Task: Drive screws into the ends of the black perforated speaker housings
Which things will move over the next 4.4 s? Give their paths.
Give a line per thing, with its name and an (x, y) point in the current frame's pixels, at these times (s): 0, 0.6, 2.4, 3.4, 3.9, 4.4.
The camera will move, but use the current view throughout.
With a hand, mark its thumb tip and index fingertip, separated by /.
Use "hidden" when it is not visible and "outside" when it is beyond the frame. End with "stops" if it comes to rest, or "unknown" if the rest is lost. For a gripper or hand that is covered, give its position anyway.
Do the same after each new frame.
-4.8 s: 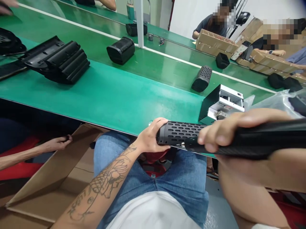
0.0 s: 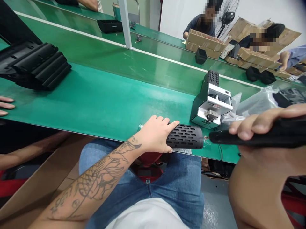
black perforated speaker housing: (176, 136) (176, 136) (175, 135) (163, 135) (180, 136) (152, 106)
black electric screwdriver: (263, 134) (229, 134) (236, 137) (175, 128) (190, 123) (197, 121)
left hand: (171, 150)/(178, 123) (173, 149)/(178, 124) (160, 149)/(159, 121) (162, 150)/(160, 124) (161, 153)/(162, 124) (145, 123)/(133, 103)
right hand: outside/(286, 117) (218, 142)/(203, 130) (279, 119)/(253, 113) (154, 139)/(154, 133) unknown

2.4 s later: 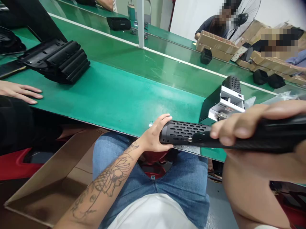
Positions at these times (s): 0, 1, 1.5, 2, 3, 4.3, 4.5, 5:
black perforated speaker housing: (185, 134) (167, 135) (181, 137) (165, 94) (186, 62) (194, 66) stops
black electric screwdriver: (258, 136) (205, 122) (211, 121) (214, 121) (182, 117) (179, 124) stops
left hand: (171, 146)/(173, 119) (172, 147)/(173, 122) (171, 150)/(174, 122) (157, 120)/(147, 100) (181, 83)/(172, 71) (172, 117)/(171, 114) (171, 116)/(170, 114) (169, 116)/(169, 113)
right hand: outside/(277, 115) (183, 132)/(180, 127) unknown

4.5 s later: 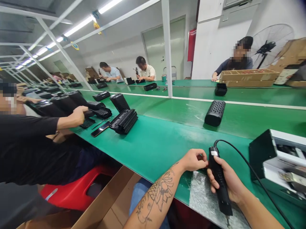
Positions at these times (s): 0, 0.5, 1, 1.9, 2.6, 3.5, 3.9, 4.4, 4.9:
left hand: (206, 166)/(204, 162) (202, 165)/(203, 162) (203, 165)/(203, 162) (209, 165)/(204, 161) (208, 162)/(205, 161) (205, 161)/(205, 160) stops

